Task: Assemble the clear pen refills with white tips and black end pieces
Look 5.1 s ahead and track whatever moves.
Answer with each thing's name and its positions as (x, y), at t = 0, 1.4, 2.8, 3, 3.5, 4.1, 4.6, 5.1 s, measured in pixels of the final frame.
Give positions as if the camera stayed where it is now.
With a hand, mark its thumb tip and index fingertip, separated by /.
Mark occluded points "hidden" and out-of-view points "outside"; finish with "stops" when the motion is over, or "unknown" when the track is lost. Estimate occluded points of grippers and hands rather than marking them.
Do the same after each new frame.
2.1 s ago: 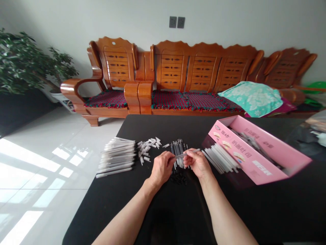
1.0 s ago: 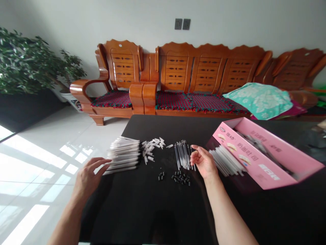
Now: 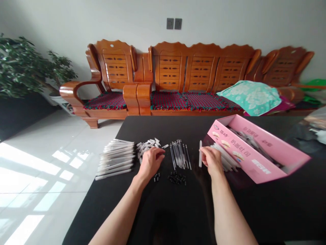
translucent white pen barrel: (200, 154) (192, 151) (199, 148) (198, 148) (183, 156) (196, 149) (193, 150) (184, 151)
thin pen refill: hidden (165, 152) (179, 157) (179, 157) hidden hidden hidden hidden
left hand: (163, 156)/(166, 154) (159, 159)/(159, 162) (170, 162)/(171, 161) (170, 162)/(171, 162) (183, 167)/(180, 163) (167, 173)/(169, 170) (169, 165)/(170, 164) (173, 161)/(171, 161)
right hand: (200, 147)/(201, 153) (192, 148)/(193, 149) (200, 146)/(200, 147) (199, 147)/(199, 148) (186, 153)/(185, 153) (195, 147)/(197, 148) (194, 147)/(194, 148) (186, 150)/(187, 150)

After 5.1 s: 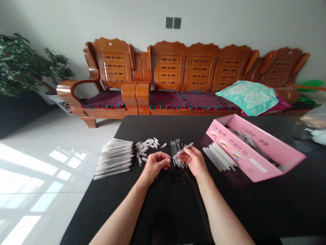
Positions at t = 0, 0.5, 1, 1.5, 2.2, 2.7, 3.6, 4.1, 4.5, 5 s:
translucent white pen barrel: (183, 150) (182, 151) (181, 152) (181, 152) (181, 152) (181, 152) (181, 152) (184, 154) (191, 147) (184, 153)
small white pen tip: hidden hidden hidden hidden hidden hidden hidden (145, 160) (162, 158) (166, 159)
left hand: (172, 160)/(170, 160) (172, 159)/(170, 160) (172, 158)/(169, 159) (170, 157)/(168, 163) (170, 157)/(168, 159) (168, 155)/(169, 159) (173, 163)/(171, 164) (142, 160)/(147, 158) (161, 160)/(160, 159) (170, 161)/(167, 160)
right hand: (185, 149)/(185, 149) (183, 150)/(185, 149) (182, 150)/(184, 149) (182, 150)/(184, 149) (182, 150)/(184, 149) (183, 150)/(184, 149) (182, 150)/(184, 151) (186, 150)/(184, 141) (188, 149)/(187, 145) (183, 150)/(180, 152)

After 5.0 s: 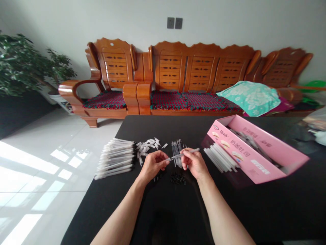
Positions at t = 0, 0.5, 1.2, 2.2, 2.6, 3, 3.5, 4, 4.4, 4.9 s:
translucent white pen barrel: hidden hidden hidden hidden hidden (204, 155) (195, 153) (191, 152) (191, 150) (201, 147)
left hand: (171, 161)/(168, 160) (173, 162)/(171, 164) (174, 161)/(174, 165) (102, 169)/(103, 166) (101, 169)/(102, 165) (126, 155)/(127, 152) (178, 166)/(175, 163) (172, 160)/(169, 155) (161, 157)/(160, 159) (166, 160)/(166, 162)
right hand: (185, 151)/(182, 153) (182, 153)/(179, 155) (182, 153)/(180, 155) (190, 147)/(186, 146) (197, 148)/(196, 148) (204, 155)/(205, 157) (196, 147)/(196, 151) (193, 146)/(193, 149) (192, 148)/(192, 147) (202, 146)/(203, 145)

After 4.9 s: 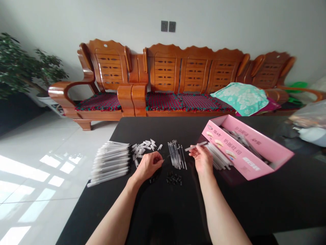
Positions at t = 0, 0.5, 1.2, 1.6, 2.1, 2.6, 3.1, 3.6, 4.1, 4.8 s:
translucent white pen barrel: (196, 146) (194, 147) (179, 154) (184, 152) (185, 152) (183, 151) (181, 151) stops
left hand: (162, 161)/(162, 163) (165, 164)/(164, 166) (175, 166)/(173, 161) (155, 159)/(155, 160) (157, 178)/(158, 175) (169, 160)/(167, 159) (172, 160)/(168, 160) stops
right hand: (196, 146)/(198, 145) (195, 145)/(197, 145) (181, 152)/(181, 151) (186, 150)/(184, 148) (187, 149)/(185, 148) (185, 150)/(186, 149) (182, 151)/(184, 150) stops

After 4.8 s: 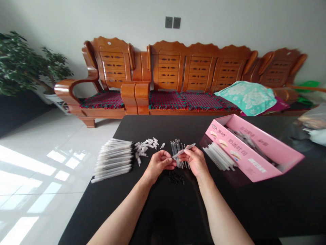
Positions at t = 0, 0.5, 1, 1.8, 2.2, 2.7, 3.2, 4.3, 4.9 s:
left hand: (175, 158)/(170, 158) (175, 158)/(173, 157) (174, 157)/(171, 163) (174, 158)/(172, 160) (174, 158)/(171, 160) (175, 163)/(171, 161) (144, 164)/(145, 165) (171, 162)/(168, 161) (173, 163)/(171, 163)

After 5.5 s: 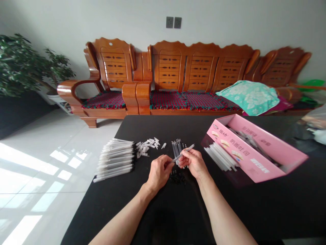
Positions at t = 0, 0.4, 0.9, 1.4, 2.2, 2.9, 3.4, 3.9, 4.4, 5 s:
translucent white pen barrel: (182, 154) (171, 158) (122, 175) stops
translucent white pen barrel: hidden hidden hidden hidden (197, 152) (190, 149) (189, 151) (196, 148) (203, 145) (200, 146)
thin pen refill: hidden hidden hidden hidden (174, 151) (170, 152) (168, 151) (169, 153) (178, 155) (180, 155)
left hand: (172, 163)/(172, 166) (157, 164)/(158, 165) (109, 180)/(109, 177) (117, 177)/(117, 169) (177, 162)/(179, 161) (170, 160)/(171, 157) (164, 159)/(163, 159) (167, 157)/(168, 156) (169, 160)/(171, 160) (169, 161)/(172, 161)
right hand: (182, 152)/(182, 153) (185, 149)/(180, 148) (196, 145)/(192, 144) (210, 153)/(211, 152) (199, 152)/(200, 157) (191, 150)/(190, 152) (189, 148)/(188, 151) (198, 145)/(197, 147) (204, 145)/(203, 146) (202, 145)/(202, 146)

